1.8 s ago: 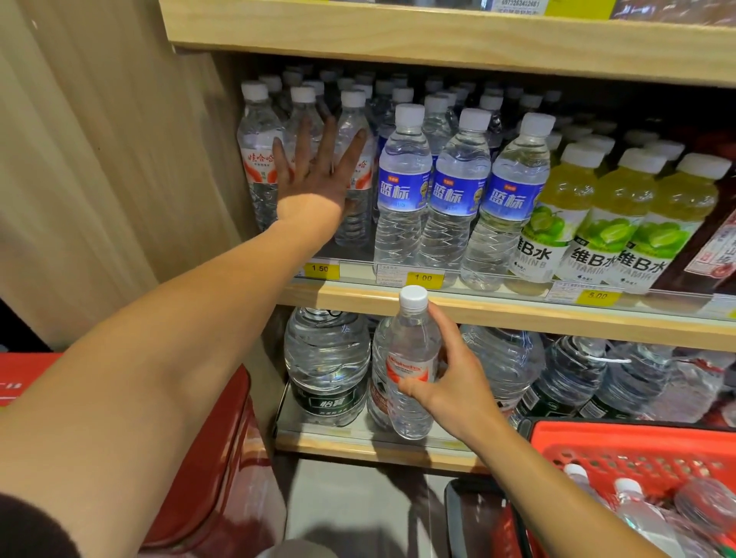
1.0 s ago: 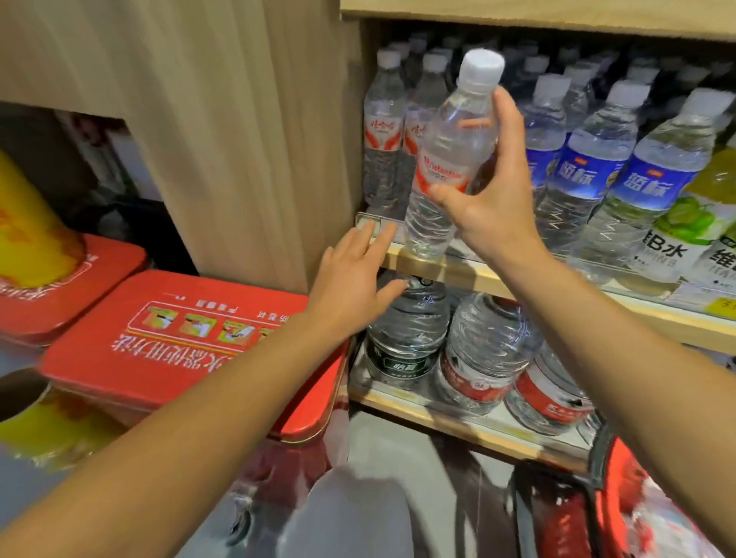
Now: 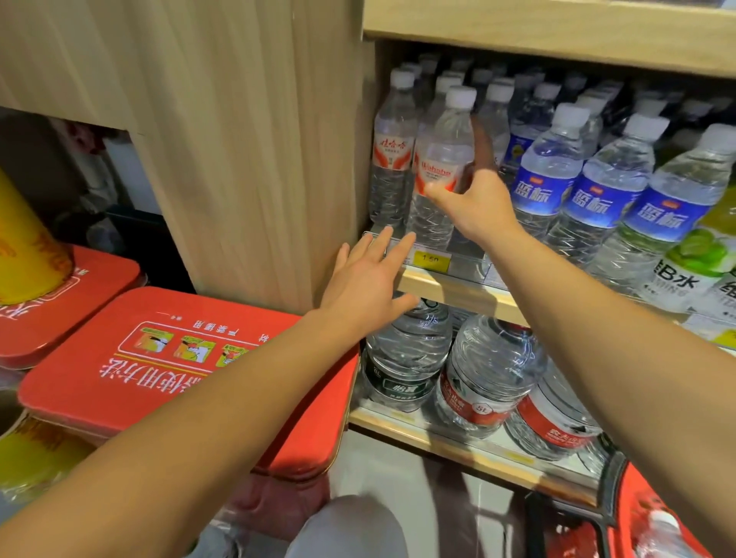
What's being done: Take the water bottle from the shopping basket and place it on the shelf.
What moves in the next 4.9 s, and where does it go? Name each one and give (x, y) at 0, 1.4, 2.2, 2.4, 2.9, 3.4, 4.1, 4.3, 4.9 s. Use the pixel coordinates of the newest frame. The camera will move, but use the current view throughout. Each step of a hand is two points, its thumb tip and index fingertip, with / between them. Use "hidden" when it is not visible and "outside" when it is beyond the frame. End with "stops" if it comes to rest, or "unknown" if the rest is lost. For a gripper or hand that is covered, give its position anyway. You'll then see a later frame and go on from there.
white-capped water bottle with red and white label: (443, 170) (382, 162) stops
left hand: (417, 293)/(410, 227) (430, 324)/(415, 259) outside outside outside/(685, 533) outside/(700, 520) outside/(710, 470) outside (683, 465)/(709, 337)
right hand: (424, 186)/(441, 180) (435, 260)/(467, 188) outside outside outside outside outside outside outside

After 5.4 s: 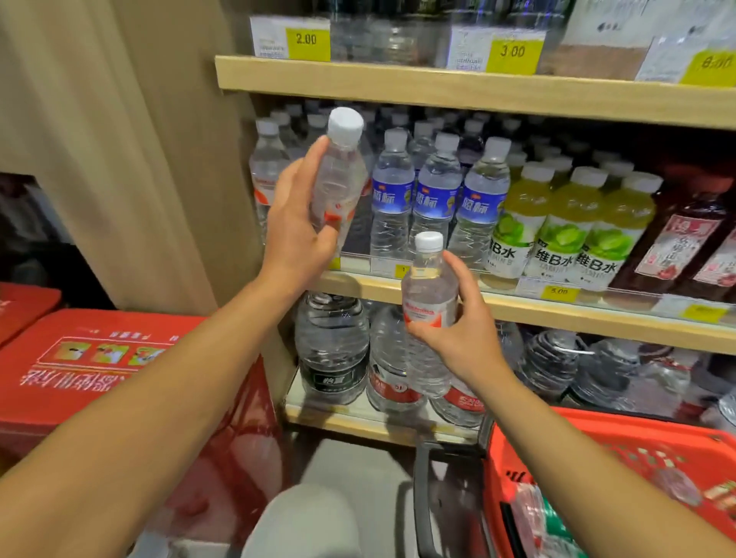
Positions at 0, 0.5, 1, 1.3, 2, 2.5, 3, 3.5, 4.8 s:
white-capped water bottle with red and white label: (337, 186) (344, 192) (348, 192) (355, 194) (349, 140) (349, 140) (349, 140) hidden hidden
white-capped water bottle with red and white label: (429, 313) (400, 299) (400, 305) (397, 305) (320, 219) (278, 185) (291, 190) (304, 183) hidden
left hand: (329, 219)/(319, 142) (349, 211)/(322, 161) (353, 210)/(333, 179) (354, 210)/(338, 156) (284, 226)/(260, 164) (299, 255)/(265, 186) (312, 278)/(291, 217) (313, 271)/(293, 212) (599, 547)/(582, 458)
right hand: (409, 326)/(438, 255) (387, 313)/(416, 254) (387, 319)/(416, 258) (382, 318)/(410, 253) (319, 244)/(310, 150) (283, 203)/(285, 129) (292, 204)/(294, 131) (314, 183)/(329, 152) outside/(719, 536)

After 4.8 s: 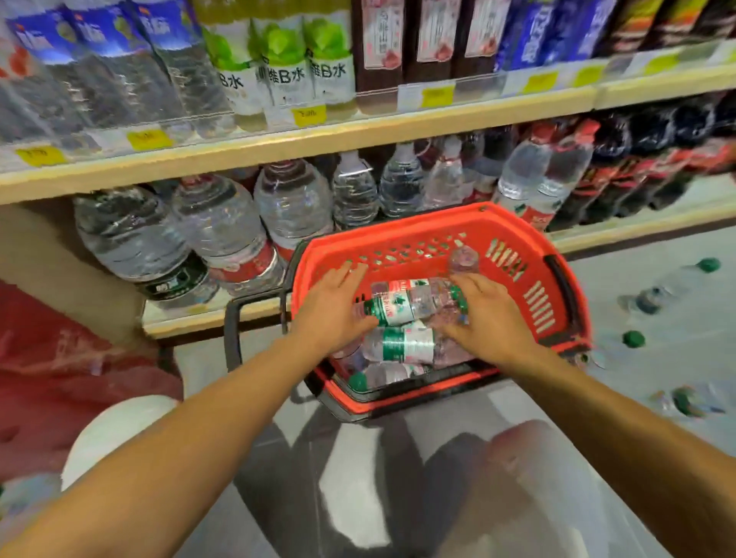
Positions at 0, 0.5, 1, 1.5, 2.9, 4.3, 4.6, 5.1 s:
green-capped water bottle with green and white label: (408, 304) (422, 298) (432, 310) (404, 288) (309, 183) hidden hidden hidden
green-capped water bottle with green and white label: (412, 344) (412, 344) (412, 344) (420, 348) (381, 183) hidden hidden hidden
left hand: (374, 319)/(359, 262) (405, 319)/(401, 274) (434, 309)/(466, 282) (418, 285)/(426, 255) (327, 171)/(306, 119) unknown
right hand: (440, 324)/(453, 276) (455, 313)/(467, 281) (469, 312)/(483, 281) (467, 355)/(465, 342) (367, 186)/(401, 123) unknown

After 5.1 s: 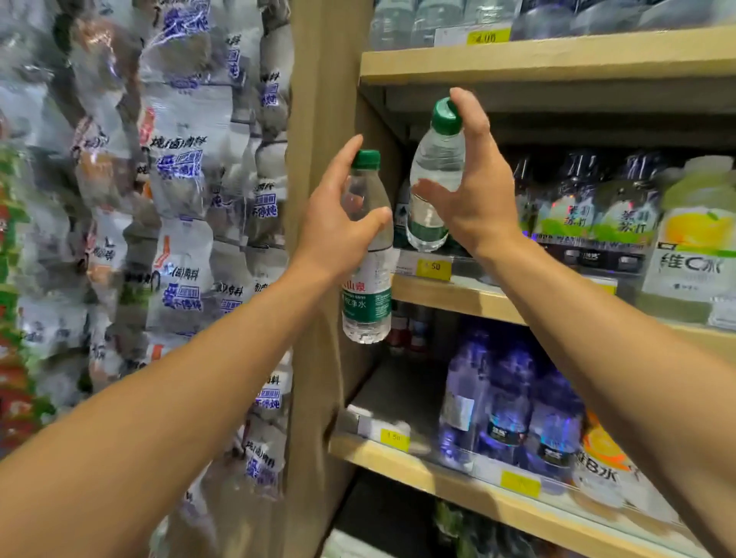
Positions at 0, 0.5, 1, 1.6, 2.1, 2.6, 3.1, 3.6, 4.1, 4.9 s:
green-capped water bottle with green and white label: (367, 249) (363, 239) (364, 242) (360, 246) (360, 247) (378, 185) (404, 174) (389, 199) (385, 200) (392, 204)
green-capped water bottle with green and white label: (435, 178) (417, 198) (414, 197) (394, 201) (393, 203) (401, 206) stops
left hand: (383, 213)/(358, 142) (381, 193)/(356, 134) (387, 198)/(364, 142) (384, 201)/(364, 145) (387, 200)/(366, 143) (399, 145)/(375, 74) (422, 146)/(411, 78) (401, 187)/(396, 138) (384, 234)/(401, 172) (385, 233)/(399, 183)
right hand: (416, 185)/(457, 95) (404, 173)/(434, 147) (405, 225)/(433, 147) (383, 220)/(405, 165) (377, 222)/(401, 157) (395, 208)/(408, 143) (443, 216)/(455, 149) (437, 221)/(447, 163) (429, 223)/(440, 169) (429, 235)/(439, 182)

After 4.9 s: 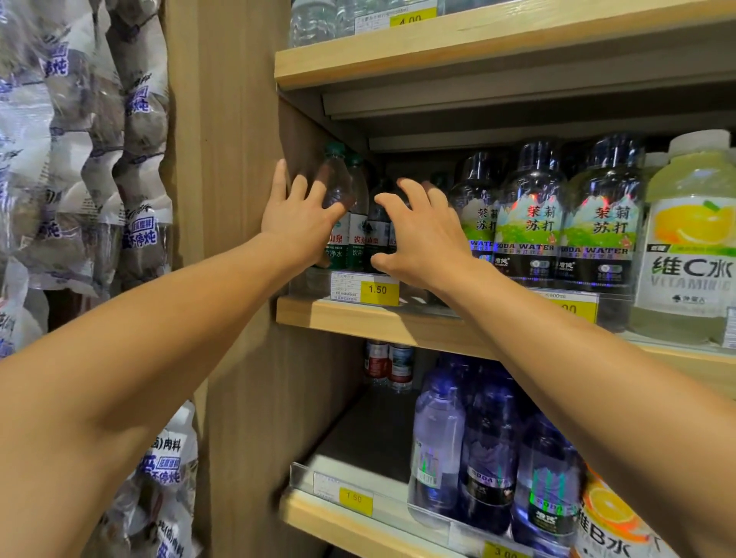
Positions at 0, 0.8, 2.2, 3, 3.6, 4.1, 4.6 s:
green-capped water bottle with green and white label: (332, 221) (321, 206) stops
left hand: (333, 255)/(345, 197) (320, 482)/(312, 386) unknown
right hand: (372, 254)/(380, 191) (359, 508)/(388, 402) unknown

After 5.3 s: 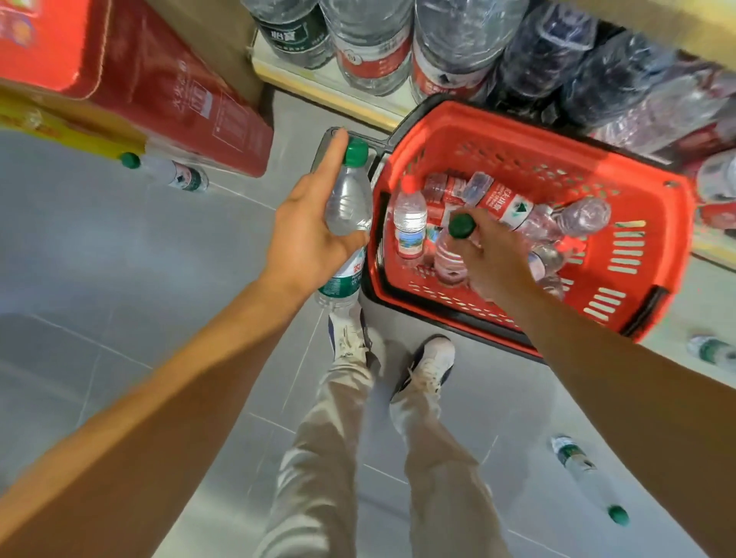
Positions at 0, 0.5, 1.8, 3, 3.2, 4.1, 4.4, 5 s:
green-capped water bottle with green and white label: (453, 251) (521, 232) hidden hidden hidden hidden hidden hidden
right hand: (450, 241)/(451, 221) (727, 230)/outside unknown

